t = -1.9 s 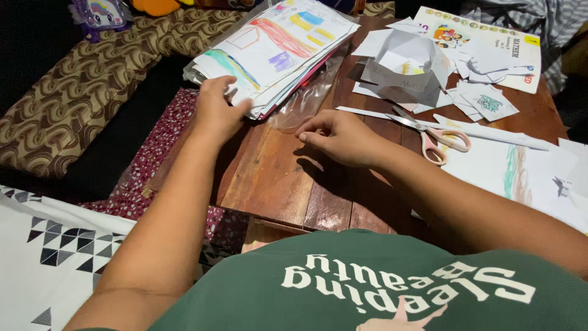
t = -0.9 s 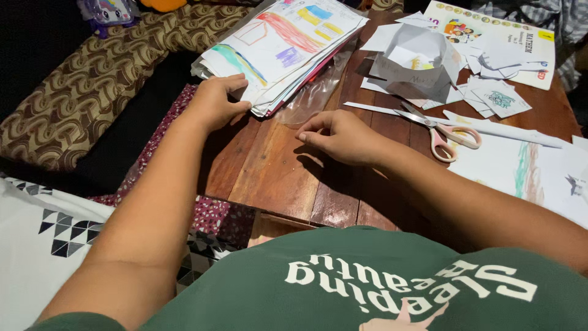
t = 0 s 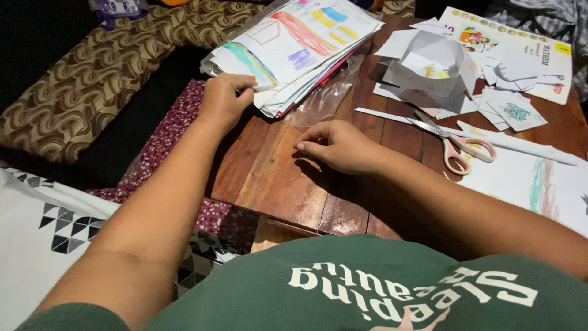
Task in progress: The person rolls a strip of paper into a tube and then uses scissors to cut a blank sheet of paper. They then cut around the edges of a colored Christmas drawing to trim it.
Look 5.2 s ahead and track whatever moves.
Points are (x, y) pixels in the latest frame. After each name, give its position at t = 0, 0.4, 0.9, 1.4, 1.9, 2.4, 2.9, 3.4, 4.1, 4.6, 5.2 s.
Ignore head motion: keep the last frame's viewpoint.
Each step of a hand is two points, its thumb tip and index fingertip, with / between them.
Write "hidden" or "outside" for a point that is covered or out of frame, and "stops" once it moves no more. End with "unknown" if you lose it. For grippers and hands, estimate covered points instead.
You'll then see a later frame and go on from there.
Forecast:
white sheet with crayon drawing: (296, 41) (313, 73) (319, 67) (321, 83) (338, 103) (424, 82) (425, 119) (419, 100) (384, 121) (380, 119) (376, 129)
left hand: (252, 89)/(255, 82) (335, 142)/(339, 124) (339, 123)/(342, 105) (321, 152)/(329, 138) (298, 167)/(302, 160) (315, 157)/(315, 151) (341, 183)/(350, 176) (327, 121)/(329, 131) (342, 97)/(324, 76) (337, 88)/(338, 85) (324, 83)/(323, 82)
right hand: (300, 147)/(298, 147) (355, 124)/(355, 106) (367, 110)/(365, 98) (364, 156)/(359, 147) (347, 185)/(341, 169) (439, 122)/(440, 119) (458, 173)/(449, 160) (494, 124)/(494, 120) (461, 70)/(465, 57) (447, 90)/(444, 79) (440, 102)/(437, 98)

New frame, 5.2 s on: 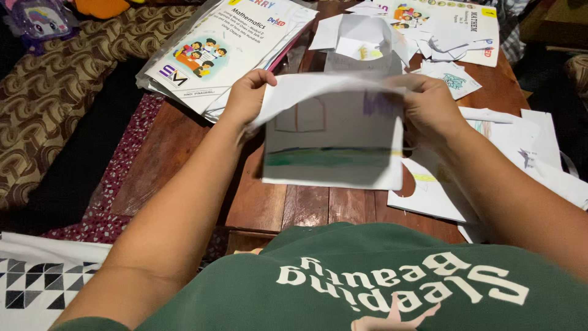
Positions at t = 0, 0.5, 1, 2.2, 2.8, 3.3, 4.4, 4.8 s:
white sheet with crayon drawing: (333, 124) (337, 107) (335, 120) (337, 112) (333, 150) (304, 148) (321, 162) (310, 159)
scissors with pink and white handles: (397, 144) (397, 144) (397, 144) (397, 144) (397, 144) (397, 144) (397, 144) (400, 129)
left hand: (276, 85)/(274, 84) (279, 58)/(301, 68) (275, 72)/(288, 80) (295, 66)/(307, 72) (298, 77)/(273, 48) (290, 53)/(287, 63) (324, 134)/(330, 98) (315, 120)/(317, 98)
right hand: (388, 90)/(384, 87) (392, 88)/(400, 90) (403, 99)/(396, 103) (355, 71)/(357, 78) (355, 85)/(352, 99) (351, 132)/(357, 142) (401, 135)/(405, 123) (404, 148)/(403, 118)

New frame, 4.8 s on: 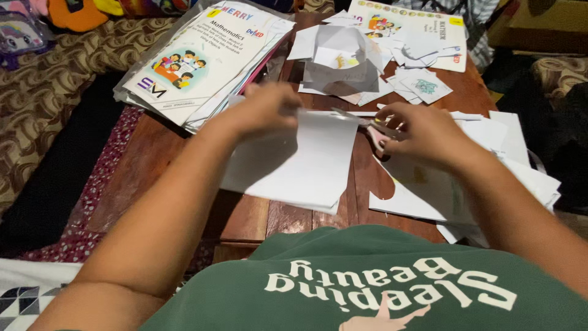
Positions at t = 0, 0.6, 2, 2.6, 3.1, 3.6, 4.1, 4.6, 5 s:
white sheet with crayon drawing: (294, 161) (300, 121) (253, 47) (279, 50) (279, 50) (289, 53) (286, 51) (286, 55) (291, 59)
scissors with pink and white handles: (369, 129) (387, 99) (353, 158) (342, 140) stops
left hand: (297, 122)/(299, 101) (307, 168)/(314, 158) (275, 80)/(282, 94) (308, 86)/(313, 103) (306, 85)/(309, 105) (312, 96)/(315, 114) (311, 89)/(312, 110) (328, 108)/(324, 114) (332, 117)/(329, 128)
right hand: (385, 147)/(383, 118) (381, 112)/(378, 111) (349, 157)/(341, 174) (339, 142)/(329, 163) (334, 152)/(332, 169) (340, 145)/(333, 168) (342, 145)/(327, 167) (349, 138)/(330, 164) (345, 143)/(331, 164)

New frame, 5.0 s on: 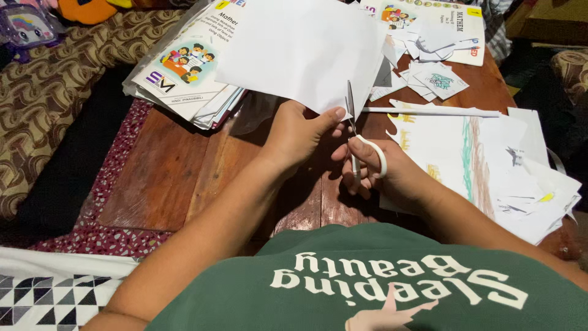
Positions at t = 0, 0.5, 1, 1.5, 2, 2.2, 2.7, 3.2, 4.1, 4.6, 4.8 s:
white sheet with crayon drawing: (301, 53) (303, 57) (305, 53) (310, 58) (308, 56) (305, 56) (304, 65) (296, 64) (314, 68) (330, 74) (344, 80)
scissors with pink and white handles: (355, 134) (356, 134) (358, 142) (359, 139) (358, 137) (358, 137) (357, 139) (359, 137) (362, 127) (362, 123) (357, 127)
left hand: (341, 112)/(338, 124) (339, 109)/(332, 112) (335, 104)/(327, 101) (339, 110)/(332, 108) (341, 109)/(328, 98) (342, 108)/(328, 95) (333, 96)/(331, 102) (326, 96)/(325, 95) (334, 111)/(336, 108) (336, 118)/(338, 116) (312, 86)/(319, 91)
right hand: (354, 139)/(339, 160) (365, 133)/(336, 162) (363, 145)/(346, 173) (360, 141)/(344, 169) (360, 139)/(342, 166) (359, 140)/(346, 167) (348, 155)/(346, 171) (353, 147)/(350, 168) (362, 132)/(348, 161) (356, 131)/(356, 156) (351, 142)/(347, 160)

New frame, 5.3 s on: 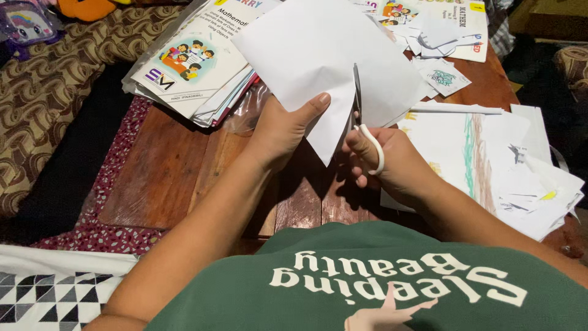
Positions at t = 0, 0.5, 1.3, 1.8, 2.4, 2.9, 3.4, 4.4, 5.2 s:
white sheet with crayon drawing: (331, 72) (330, 69) (333, 83) (328, 79) (331, 97) (329, 102) (323, 108) (320, 58) (318, 58)
scissors with pink and white handles: (360, 121) (361, 121) (359, 125) (360, 121) (364, 117) (367, 120) (366, 123) (371, 100) (368, 106)
left hand: (326, 98)/(325, 86) (326, 101)/(323, 87) (308, 78)/(309, 79) (314, 79)/(301, 77) (318, 94)/(317, 90) (314, 102)/(315, 95) (302, 105)/(303, 104) (320, 70)/(328, 74) (314, 80)/(321, 90)
right hand: (353, 130)/(347, 153) (353, 131)/(350, 152) (352, 138)/(350, 156) (350, 132)/(348, 152) (360, 125)/(354, 150) (360, 131)/(362, 152) (359, 134)/(363, 152) (357, 103)/(349, 127) (353, 112)/(351, 131)

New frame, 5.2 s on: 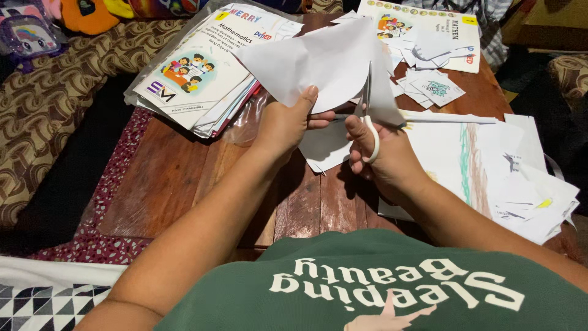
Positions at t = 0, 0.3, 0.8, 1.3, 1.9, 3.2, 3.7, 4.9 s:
white sheet with crayon drawing: (317, 66) (316, 66) (315, 62) (308, 59) (302, 71) (303, 74) (312, 79) (314, 83)
scissors with pink and white handles: (367, 112) (373, 106) (379, 99) (380, 99) (375, 111) (402, 87) (418, 65) (410, 67)
left hand: (313, 88)/(320, 97) (313, 87)/(319, 94) (312, 81)/(316, 86) (303, 82)/(306, 87) (296, 96)/(303, 98) (302, 91)/(307, 91) (321, 102)/(328, 108) (324, 106)/(330, 115)
right hand: (351, 118)/(350, 137) (364, 110)/(356, 134) (370, 103)/(364, 129) (375, 105)/(368, 133) (374, 116)/(367, 141) (383, 100)/(380, 113) (378, 75)/(390, 74) (367, 82)/(380, 78)

